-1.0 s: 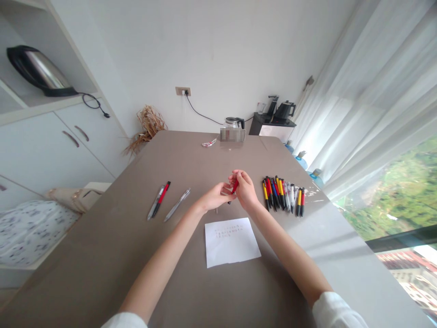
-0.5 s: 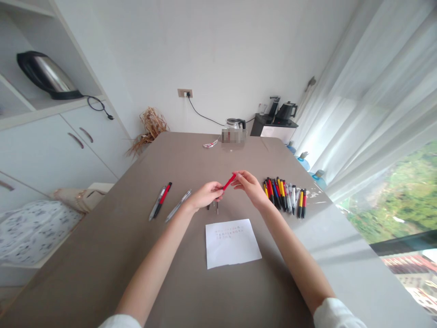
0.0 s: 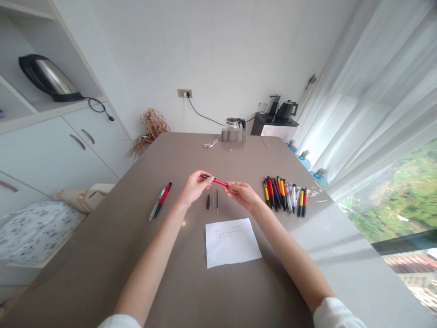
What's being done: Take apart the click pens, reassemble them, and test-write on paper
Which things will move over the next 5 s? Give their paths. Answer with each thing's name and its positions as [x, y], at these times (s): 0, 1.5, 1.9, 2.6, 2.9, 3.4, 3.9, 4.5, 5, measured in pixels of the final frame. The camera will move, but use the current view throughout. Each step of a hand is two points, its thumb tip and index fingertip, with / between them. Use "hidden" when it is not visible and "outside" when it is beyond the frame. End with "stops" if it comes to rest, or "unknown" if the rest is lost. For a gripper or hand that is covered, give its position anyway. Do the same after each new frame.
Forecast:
red pen barrel: [219, 182] [209, 178] [213, 183] [220, 202] [227, 194] [232, 191] [216, 183] stops
black pen cap with clip: [206, 177] [200, 172] [205, 175] [223, 182] [231, 184] [239, 185] [230, 199] [227, 203] [227, 201]
left hand: [214, 179]/[213, 178] [200, 168]/[199, 168] [205, 173]/[206, 172] [224, 187]/[228, 188] [230, 191]/[231, 198] [232, 190]/[227, 204] [219, 182]/[220, 189] [217, 184]/[221, 187] [218, 184]/[221, 186]
right hand: [229, 185]/[227, 185] [222, 204]/[221, 204] [225, 197]/[222, 197] [225, 191]/[223, 187] [232, 183]/[230, 183] [237, 177]/[237, 179] [230, 195]/[229, 193] [226, 199]/[228, 198] [231, 185]/[231, 189]

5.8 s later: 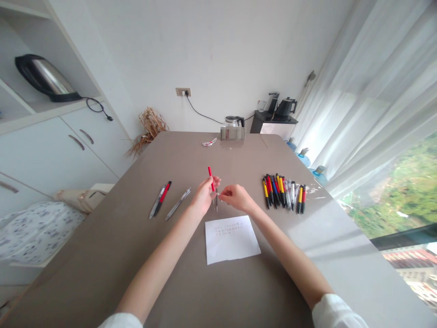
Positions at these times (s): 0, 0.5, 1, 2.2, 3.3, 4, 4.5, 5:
red pen barrel: [212, 179] [211, 178] [211, 178] [223, 183] [241, 195] stops
small white click plunger: [219, 194] [236, 194] [250, 193] [230, 198] stops
left hand: [213, 178]/[218, 178] [214, 178]/[217, 176] [213, 178]/[217, 177] [226, 187]/[229, 184] [214, 180]/[214, 177] [235, 252]/[236, 252] [232, 254]/[231, 253] [202, 208]/[212, 197]
right hand: [222, 196]/[223, 199] [237, 196]/[238, 199] [252, 189]/[257, 189] [228, 185]/[228, 190] [239, 193]/[245, 196] [237, 232]/[240, 234] [235, 245]/[239, 245] [237, 244]/[240, 245]

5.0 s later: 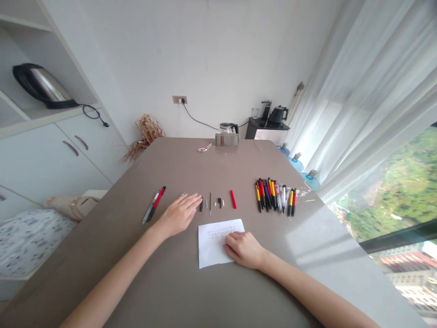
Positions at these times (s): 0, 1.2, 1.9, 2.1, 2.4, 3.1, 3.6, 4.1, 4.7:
red pen barrel: [233, 199] [226, 193] [227, 194] [230, 194] [233, 195] [237, 196] [247, 207] [237, 198] [210, 186]
left hand: [194, 212]/[204, 202] [228, 208]/[227, 211] [228, 210]/[226, 214] [230, 210]/[227, 213] [232, 210]/[229, 214] [239, 210]/[240, 212] [245, 208]/[249, 210] [238, 200]/[240, 199] [215, 190]/[215, 186]
right hand: [227, 247]/[231, 248] [229, 247]/[232, 248] [229, 248]/[232, 248] [229, 248]/[232, 248] [229, 248]/[232, 248] [229, 248]/[232, 248] [229, 248]/[232, 247] [232, 244]/[234, 246] [229, 198]/[228, 193]

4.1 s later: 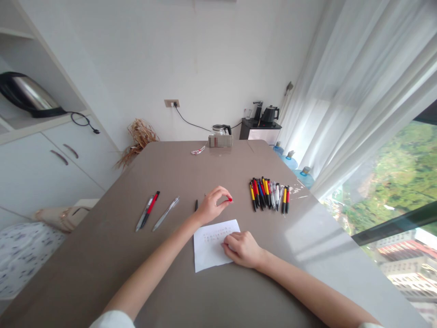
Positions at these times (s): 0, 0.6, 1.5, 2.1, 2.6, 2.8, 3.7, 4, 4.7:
red pen barrel: [229, 200] [203, 189] [202, 197] [204, 200] [206, 203] [205, 203] [200, 199] stops
small white click plunger: hidden [214, 204] [214, 204] [215, 201] [209, 188] [208, 191] hidden hidden hidden
left hand: [230, 202]/[232, 200] [207, 193]/[207, 189] [204, 195]/[204, 190] [205, 197]/[206, 191] [209, 200]/[211, 195] [209, 199]/[210, 195] [202, 194]/[203, 189] stops
right hand: [226, 246]/[229, 248] [223, 200]/[222, 195] [215, 208]/[216, 202] [217, 199]/[219, 202] [213, 186]/[212, 189] [211, 188]/[211, 192] [210, 198]/[211, 198] [209, 208]/[210, 207] [209, 200]/[212, 204]

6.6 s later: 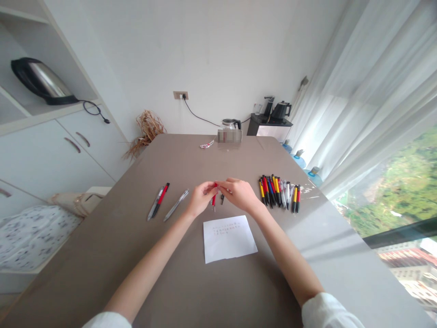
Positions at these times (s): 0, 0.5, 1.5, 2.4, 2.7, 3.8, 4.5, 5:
red pen barrel: [214, 194] [205, 188] [206, 190] [216, 196] [216, 196] [217, 196] [216, 195] [206, 190]
thin ink refill: [214, 207] [214, 207] [218, 196] [232, 172] [227, 177] [216, 175] [216, 182] [204, 175]
left hand: [219, 189]/[220, 186] [208, 182]/[208, 179] [209, 183]/[208, 179] [221, 193]/[221, 190] [222, 193]/[222, 191] [221, 192]/[223, 191] [219, 190]/[220, 187] [209, 183]/[210, 181]
right hand: [222, 188]/[217, 184] [218, 196]/[219, 195] [222, 211]/[221, 209] [229, 183]/[226, 183] [226, 187]/[222, 187] [223, 186]/[220, 188] [222, 185]/[219, 185] [212, 203]/[211, 197]

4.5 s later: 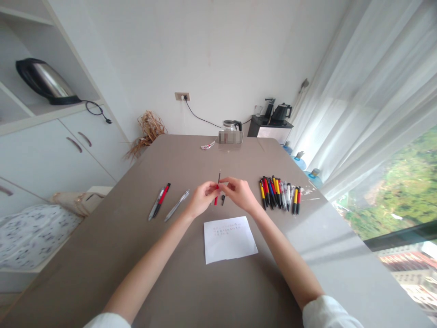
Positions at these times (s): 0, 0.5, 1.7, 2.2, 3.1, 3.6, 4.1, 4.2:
red pen barrel: [217, 195] [207, 190] [209, 194] [211, 199] [214, 203] stops
thin ink refill: [219, 181] [208, 174] [212, 180] [218, 184] [222, 189] stops
small metal spring: [211, 202] [211, 202] [213, 201] [231, 177] [231, 177] [231, 177] [229, 179] [227, 180]
left hand: [220, 190]/[221, 188] [210, 183]/[211, 182] [214, 189]/[213, 186] [218, 194]/[218, 192] [220, 200]/[222, 197] stops
right hand: [224, 185]/[221, 185] [213, 203]/[212, 197] [217, 206]/[212, 201] [235, 178]/[234, 176] [235, 177]/[233, 175] [236, 177]/[234, 175] [233, 180]/[231, 177] [231, 181]/[229, 177]

